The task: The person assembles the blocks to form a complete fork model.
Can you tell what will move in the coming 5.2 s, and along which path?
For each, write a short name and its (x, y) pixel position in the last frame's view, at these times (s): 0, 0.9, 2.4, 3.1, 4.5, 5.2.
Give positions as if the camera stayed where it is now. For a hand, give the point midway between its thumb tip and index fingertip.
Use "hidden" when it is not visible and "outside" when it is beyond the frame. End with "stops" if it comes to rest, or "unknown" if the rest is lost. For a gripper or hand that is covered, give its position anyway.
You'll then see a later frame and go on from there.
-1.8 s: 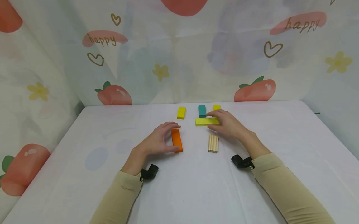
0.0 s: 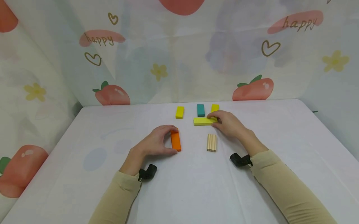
long orange block: (176, 140) (180, 138) (192, 138) hidden (194, 138) (194, 138)
long yellow block: (205, 121) (201, 120) (194, 120) stops
left hand: (184, 141) (189, 138) (200, 138) unknown
right hand: (216, 121) (211, 120) (204, 120) stops

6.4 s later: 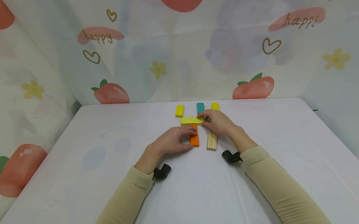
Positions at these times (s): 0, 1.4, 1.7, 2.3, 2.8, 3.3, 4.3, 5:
left hand: (201, 141) (201, 141) (201, 140) (201, 137) (198, 129) (199, 126) (199, 127) (200, 130)
right hand: (206, 121) (206, 121) (206, 121) (206, 120) (208, 121) (211, 127) (216, 140) (217, 143)

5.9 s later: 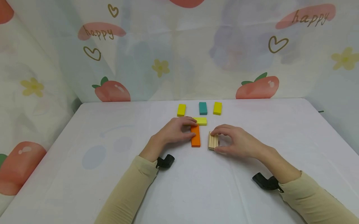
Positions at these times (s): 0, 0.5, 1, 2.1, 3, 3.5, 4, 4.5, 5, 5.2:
striped natural wood block: (213, 141) (208, 142) (202, 146) (198, 156) (198, 159) (198, 159) (198, 159) (197, 157) stops
right hand: (219, 142) (214, 144) (208, 148) (204, 157) (204, 162) (205, 160) (205, 161) (204, 159) stops

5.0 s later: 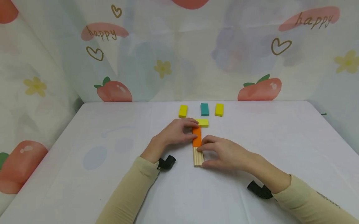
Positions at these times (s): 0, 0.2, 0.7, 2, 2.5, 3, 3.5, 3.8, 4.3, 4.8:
right hand: (206, 159) (206, 159) (206, 159) (207, 159) (208, 149) (209, 133) (211, 120) (213, 115) (217, 109) (219, 107)

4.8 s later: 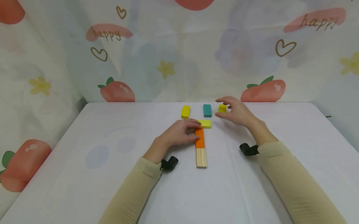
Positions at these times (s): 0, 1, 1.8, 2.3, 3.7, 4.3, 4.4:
short yellow block: (222, 110) (222, 110) (222, 111) (222, 111) (215, 113) stops

